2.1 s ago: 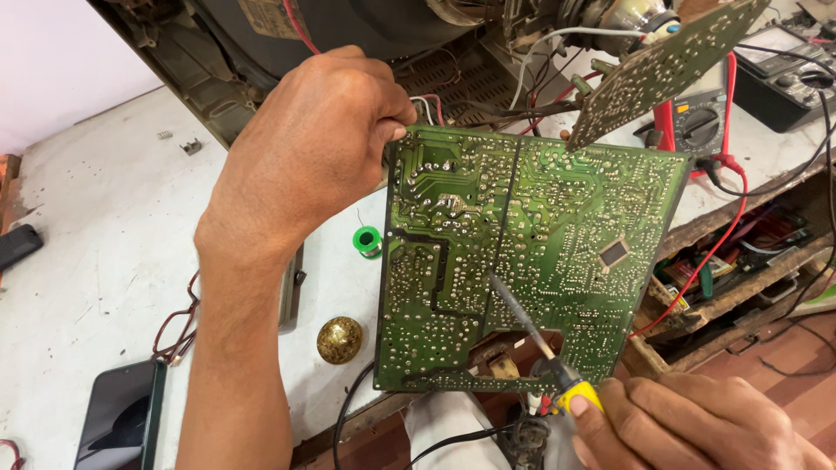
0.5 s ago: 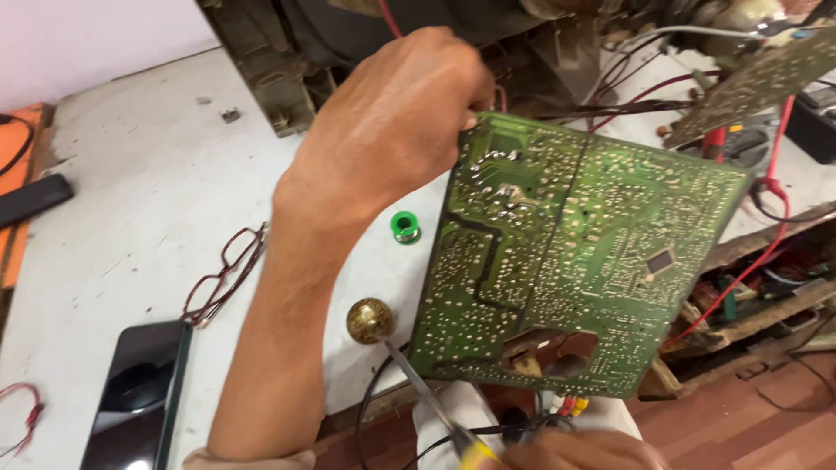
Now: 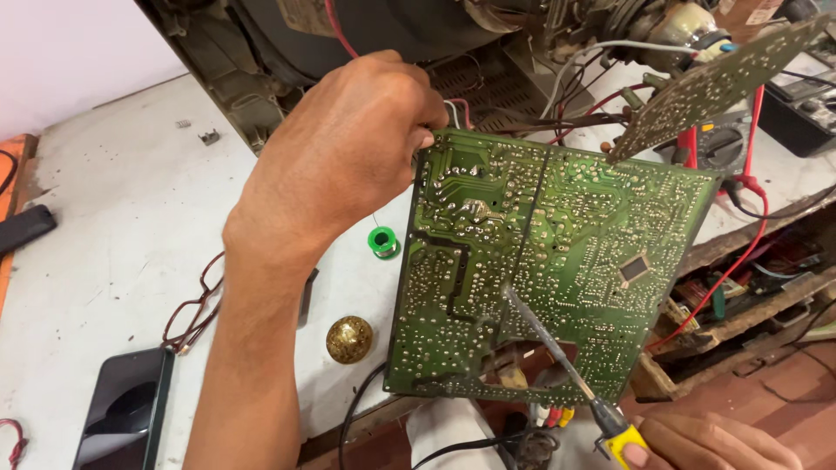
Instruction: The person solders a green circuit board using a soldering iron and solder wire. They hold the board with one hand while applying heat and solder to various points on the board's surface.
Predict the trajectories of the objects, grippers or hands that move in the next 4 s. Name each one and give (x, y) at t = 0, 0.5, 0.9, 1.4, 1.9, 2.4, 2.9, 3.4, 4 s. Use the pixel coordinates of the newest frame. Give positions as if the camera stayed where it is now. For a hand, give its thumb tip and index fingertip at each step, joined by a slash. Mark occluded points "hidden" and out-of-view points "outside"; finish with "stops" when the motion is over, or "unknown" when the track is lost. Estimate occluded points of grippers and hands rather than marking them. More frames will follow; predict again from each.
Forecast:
yellow-handled soldering iron: (613, 426) (607, 397) (609, 389) (617, 380) (629, 372) (632, 375) (622, 374) (613, 377) (610, 378)
right hand: (638, 446)/(650, 427) (616, 427)/(625, 406) (625, 410)/(642, 396) (650, 398)/(656, 384) (671, 387)/(669, 375) (678, 392)/(677, 376) (659, 388)/(664, 377) (642, 396)/(649, 382) (634, 397)/(643, 381)

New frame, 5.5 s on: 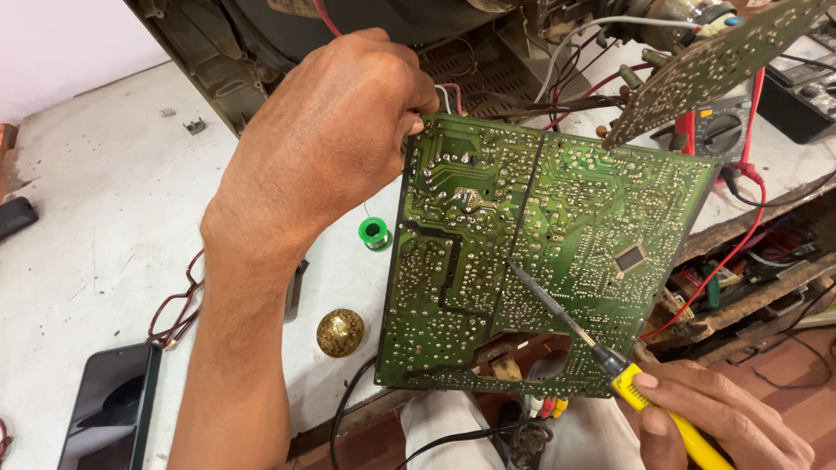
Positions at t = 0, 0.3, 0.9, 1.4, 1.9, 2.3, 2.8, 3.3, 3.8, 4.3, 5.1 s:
yellow-handled soldering iron: (619, 369) (622, 370) (608, 371) (609, 374) (612, 377) (614, 379) (617, 382) (618, 389) (621, 389) (620, 382) (608, 375)
large green circuit board: (536, 257) (535, 258) (535, 263) (535, 265) (63, 430) (57, 429) (553, 281) (560, 262) (561, 262) stops
left hand: (411, 114)/(426, 101) (411, 117)/(427, 106) (413, 120)/(426, 109) (409, 126)/(418, 119) (235, 203)/(244, 196) (239, 204)/(259, 191) (419, 137)/(435, 128) (437, 118)/(449, 100) unknown
right hand: (650, 382)/(657, 370) (653, 388)/(662, 375) (636, 388)/(646, 370) (633, 394)/(642, 375) (531, 425)/(536, 393) (512, 438)/(512, 417) (641, 409)/(648, 394) (635, 417)/(653, 397) (621, 420)/(642, 404) (616, 413)/(634, 401) (595, 408)/(621, 395)

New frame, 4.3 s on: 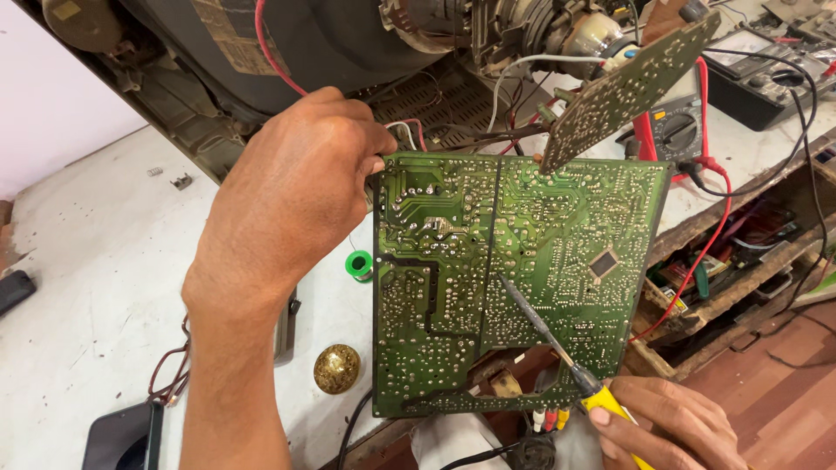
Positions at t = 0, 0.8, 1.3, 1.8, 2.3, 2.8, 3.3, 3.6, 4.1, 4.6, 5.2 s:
yellow-handled soldering iron: (593, 389) (585, 383) (572, 378) (564, 362) (550, 359) (530, 345) (526, 337) (524, 335) (532, 328) (521, 336) (528, 331)
large green circuit board: (511, 282) (513, 286) (508, 286) (502, 297) stops
left hand: (377, 158)/(386, 144) (375, 162)/(389, 150) (363, 161)/(388, 149) (353, 169)/(388, 154) (357, 167)/(383, 156) (365, 165)/(372, 168) (364, 166)/(366, 173) (363, 163)/(368, 169) (365, 162)/(370, 167) (365, 164)/(368, 168) (365, 166)/(364, 173)
right hand: (594, 420)/(604, 407) (578, 417)/(596, 402) (574, 418)/(598, 391) (577, 398)/(590, 370) (556, 396)/(569, 368) (538, 381)/(550, 353) (534, 378)/(543, 343) (531, 377)/(538, 345) (548, 362)/(554, 326) (530, 375)/(536, 346) (545, 368)/(550, 328)

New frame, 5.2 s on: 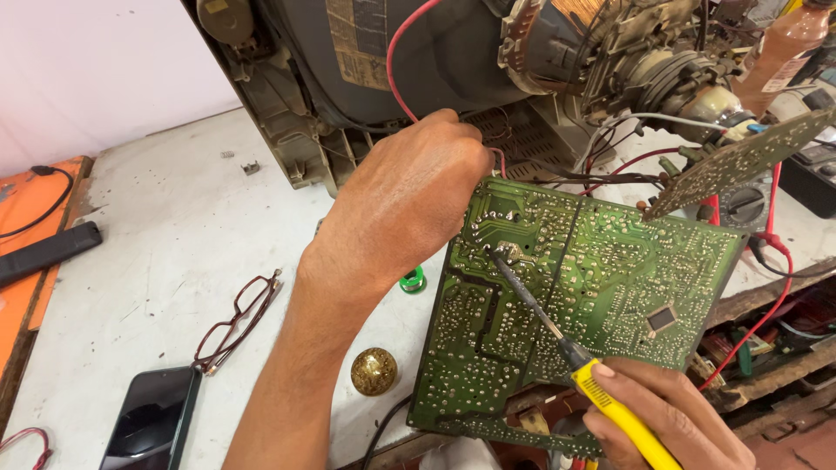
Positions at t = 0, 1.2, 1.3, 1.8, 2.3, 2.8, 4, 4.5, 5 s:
yellow-handled soldering iron: (581, 362) (594, 356) (594, 356) (590, 356) (587, 347) (598, 336) (610, 314) stops
right hand: (594, 400)/(605, 361) (609, 395)/(620, 356) (609, 395)/(619, 355) (603, 399)/(614, 360) (608, 391)/(614, 350) (640, 369)/(627, 332) (678, 331)/(631, 307) (671, 342)/(634, 310) (671, 348)/(637, 310)

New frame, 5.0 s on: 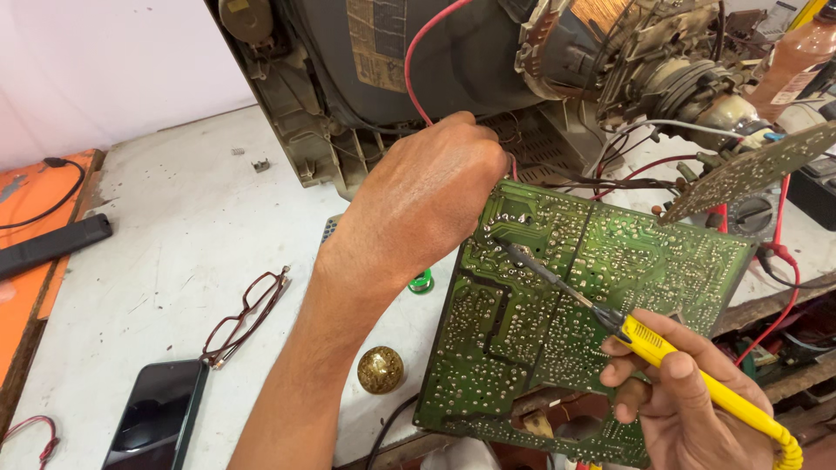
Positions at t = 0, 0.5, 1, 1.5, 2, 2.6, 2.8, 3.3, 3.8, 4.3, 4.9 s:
yellow-handled soldering iron: (619, 324) (612, 322) (612, 319) (611, 316) (611, 314) (629, 318) (626, 317) (625, 315) (630, 310) (630, 307) (648, 288)
right hand: (677, 354)/(644, 317) (670, 353)/(638, 314) (673, 348)/(634, 312) (679, 341)/(630, 309) (680, 338)/(631, 310) (681, 352)/(660, 313) (672, 350)/(660, 312) (672, 350)/(655, 311) (689, 341)/(660, 308) (689, 324)/(675, 295) (718, 291)/(683, 272)

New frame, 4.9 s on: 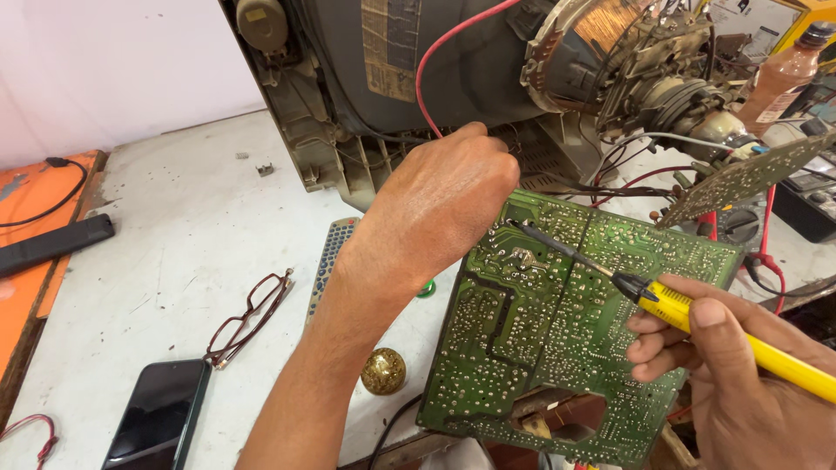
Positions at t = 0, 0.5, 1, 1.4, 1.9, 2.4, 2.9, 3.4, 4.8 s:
yellow-handled soldering iron: (641, 291) (644, 294) (639, 289) (638, 289) (642, 289) (639, 299) (614, 313) (640, 322) (626, 323)
right hand: (707, 293)/(674, 276) (709, 298)/(676, 279) (707, 294)/(674, 278) (710, 291)/(676, 275) (716, 290)/(678, 276) (708, 306)/(672, 286) (657, 336)/(648, 307) (684, 344)/(670, 316) (647, 364)/(649, 325)

